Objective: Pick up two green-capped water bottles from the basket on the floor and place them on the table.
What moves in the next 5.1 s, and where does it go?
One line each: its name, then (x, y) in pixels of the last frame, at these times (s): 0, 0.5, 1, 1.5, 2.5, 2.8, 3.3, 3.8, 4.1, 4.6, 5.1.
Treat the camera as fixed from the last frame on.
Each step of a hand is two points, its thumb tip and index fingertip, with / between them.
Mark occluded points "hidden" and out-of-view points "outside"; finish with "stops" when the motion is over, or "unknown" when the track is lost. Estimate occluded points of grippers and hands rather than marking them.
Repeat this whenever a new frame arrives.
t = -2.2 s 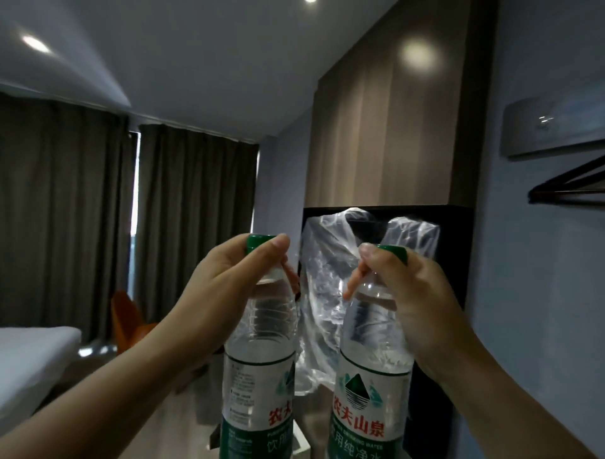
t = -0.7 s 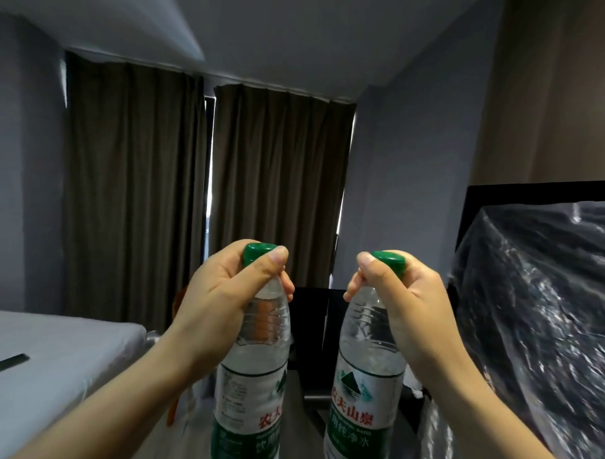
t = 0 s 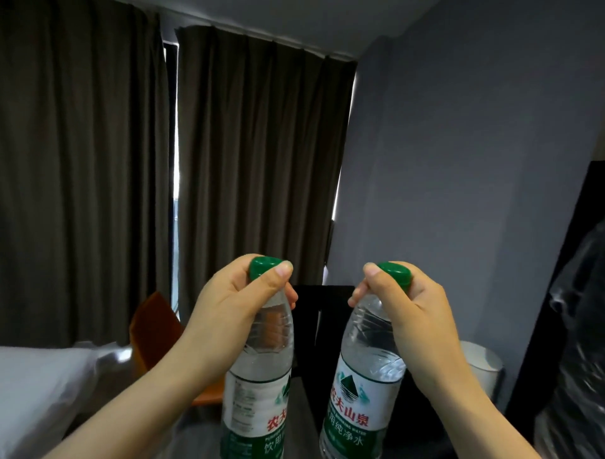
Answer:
green-capped water bottle: (258, 374) (262, 289) (265, 286) (266, 266) (298, 283) (298, 284) (298, 280) (298, 282) (298, 282) (298, 284) (291, 270)
green-capped water bottle: (367, 374) (305, 293) (303, 285) (288, 267) (315, 275) (313, 278) stops
left hand: (288, 263)/(293, 287) (277, 246)/(276, 253) (276, 260)/(273, 265) (277, 256)/(277, 257) (301, 284)/(302, 277) (300, 284)/(302, 279) (302, 277)/(301, 280) (302, 281)/(301, 280) (302, 282)/(301, 280) (302, 283)/(301, 282) (299, 277)/(304, 274)
right hand: (370, 267)/(359, 296) (314, 254)/(312, 266) (309, 266)/(309, 273) (299, 263)/(300, 266) (319, 279)/(321, 279) (316, 283)/(318, 283) (310, 281)/(312, 282) (310, 282)/(311, 282) (311, 282)/(313, 282) (315, 289)/(319, 288) (306, 296)/(310, 294)

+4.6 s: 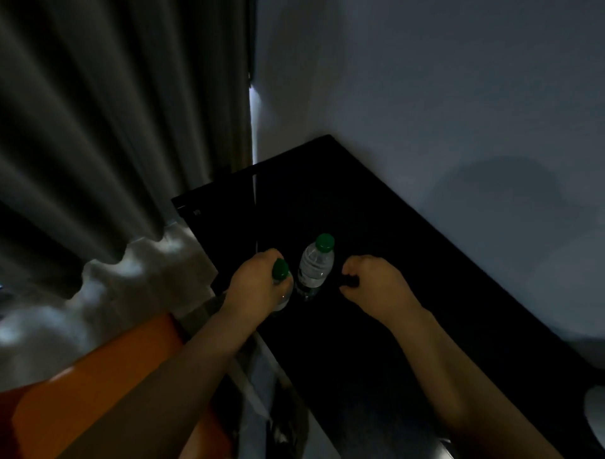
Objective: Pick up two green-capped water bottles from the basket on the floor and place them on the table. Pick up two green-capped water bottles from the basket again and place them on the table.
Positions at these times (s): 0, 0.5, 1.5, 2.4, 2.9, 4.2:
green-capped water bottle: (281, 289) (259, 295) hidden hidden hidden hidden
left hand: (290, 276)/(282, 267) (318, 348)/(327, 311) unknown
right hand: (341, 286)/(341, 269) (362, 395)/(369, 372) unknown

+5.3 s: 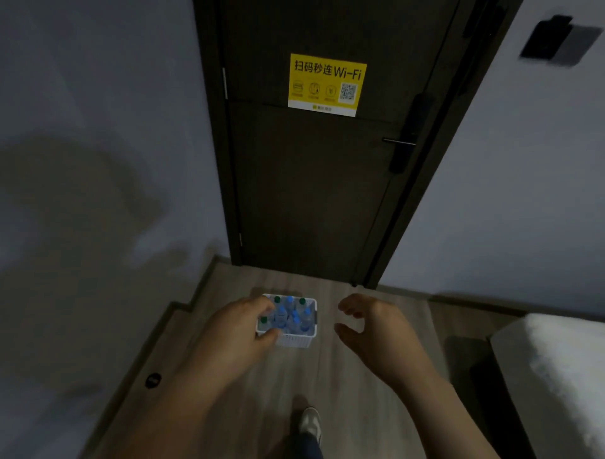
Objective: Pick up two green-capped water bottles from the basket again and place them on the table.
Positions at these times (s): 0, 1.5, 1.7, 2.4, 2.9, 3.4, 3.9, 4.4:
green-capped water bottle: (265, 325) (265, 325) (265, 325) (265, 325) (267, 322) (266, 323) (268, 319) (274, 313)
left hand: (281, 326)/(278, 302) (274, 302)/(269, 295) (273, 314)/(270, 302) (273, 318)/(271, 310) (272, 317)/(271, 314) (271, 320)/(269, 316) (270, 307)/(269, 312) (279, 295)/(277, 299)
right hand: (332, 326)/(331, 306) (295, 296)/(295, 292) (292, 304)/(291, 298) (292, 311)/(291, 305) (300, 300)/(302, 291) (300, 301)/(302, 298) (298, 295)/(298, 293) (300, 290)/(300, 288)

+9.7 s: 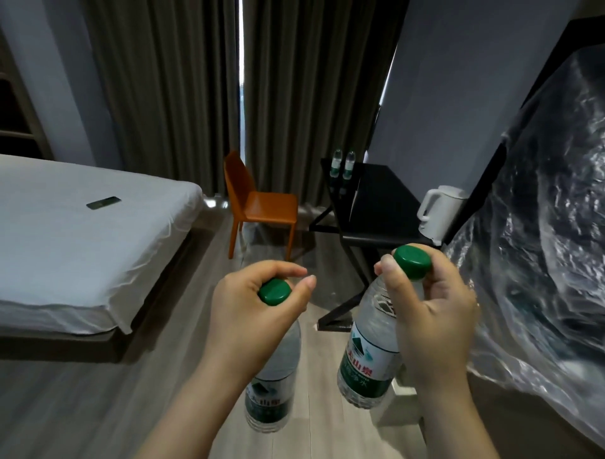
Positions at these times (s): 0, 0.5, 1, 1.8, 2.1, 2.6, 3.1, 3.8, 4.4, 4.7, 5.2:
green-capped water bottle: (272, 363) (284, 207) (260, 158) (278, 130) (288, 129) (302, 123) (324, 137) (339, 150) (341, 153) stops
green-capped water bottle: (376, 333) (340, 187) (301, 150) (307, 126) (313, 124) (319, 121) (339, 130) (353, 145) (353, 149) (351, 149) (352, 157)
left hand: (309, 279)/(308, 274) (301, 169)/(301, 167) (275, 136)/(275, 134) (290, 116)/(290, 112) (299, 117)/(299, 112) (314, 115)/(316, 111) (334, 131)/(336, 128) (346, 149)/(349, 146) (348, 152)/(350, 149) (344, 154)/(344, 152) (342, 155)/(341, 154)
right hand: (385, 261)/(388, 260) (342, 151)/(345, 151) (308, 129)/(310, 129) (311, 114)/(313, 111) (318, 113)/(320, 113) (325, 114)/(328, 113) (343, 125)/(345, 125) (355, 144)/(357, 141) (355, 148)/(357, 146) (354, 148)/(356, 147) (352, 155)/(356, 154)

